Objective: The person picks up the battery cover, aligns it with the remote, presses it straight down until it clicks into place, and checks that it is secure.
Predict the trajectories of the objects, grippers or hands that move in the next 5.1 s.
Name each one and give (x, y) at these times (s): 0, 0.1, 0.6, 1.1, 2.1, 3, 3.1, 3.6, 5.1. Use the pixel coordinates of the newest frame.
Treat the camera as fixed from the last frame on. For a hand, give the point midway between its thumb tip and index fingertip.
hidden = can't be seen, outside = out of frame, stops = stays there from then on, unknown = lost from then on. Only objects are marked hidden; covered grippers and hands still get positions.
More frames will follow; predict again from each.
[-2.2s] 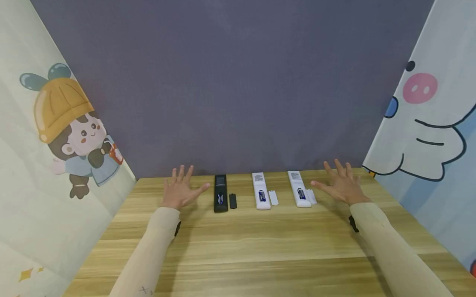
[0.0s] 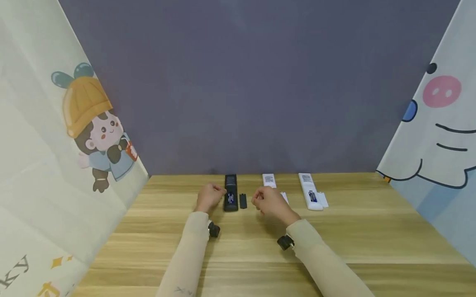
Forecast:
black battery cover: (243, 201) (243, 201) (243, 201) (242, 201) (242, 202) (242, 199) (242, 198) (244, 193) (235, 191)
right hand: (254, 203) (251, 202) (245, 197) (244, 198) (243, 198) (243, 193) (244, 192) (246, 187) (238, 186)

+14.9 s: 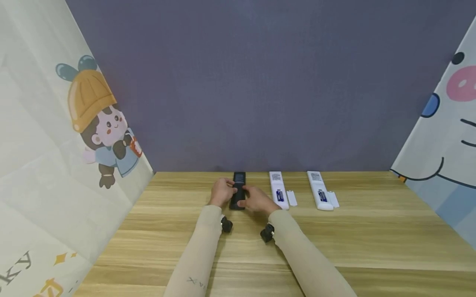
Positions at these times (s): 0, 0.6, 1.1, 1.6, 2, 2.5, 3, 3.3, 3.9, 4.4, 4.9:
left hand: (238, 188) (238, 182) (249, 178) (264, 186) (275, 192) (278, 189) (280, 188) (280, 186) (282, 183) (280, 180) (278, 183)
right hand: (241, 196) (258, 190) (287, 183) (294, 192) (297, 197) (297, 198) (297, 198) (298, 195) stops

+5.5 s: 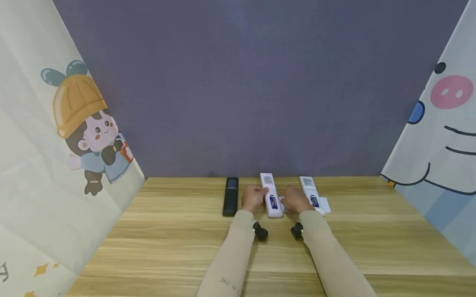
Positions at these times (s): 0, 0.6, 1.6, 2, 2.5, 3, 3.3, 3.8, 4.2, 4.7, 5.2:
white battery cover: (283, 205) (283, 207) (281, 194) (278, 191) (276, 191) (273, 195) (272, 196) stops
right hand: (288, 204) (287, 205) (287, 189) (284, 186) (282, 185) (279, 188) (278, 189) (276, 192) stops

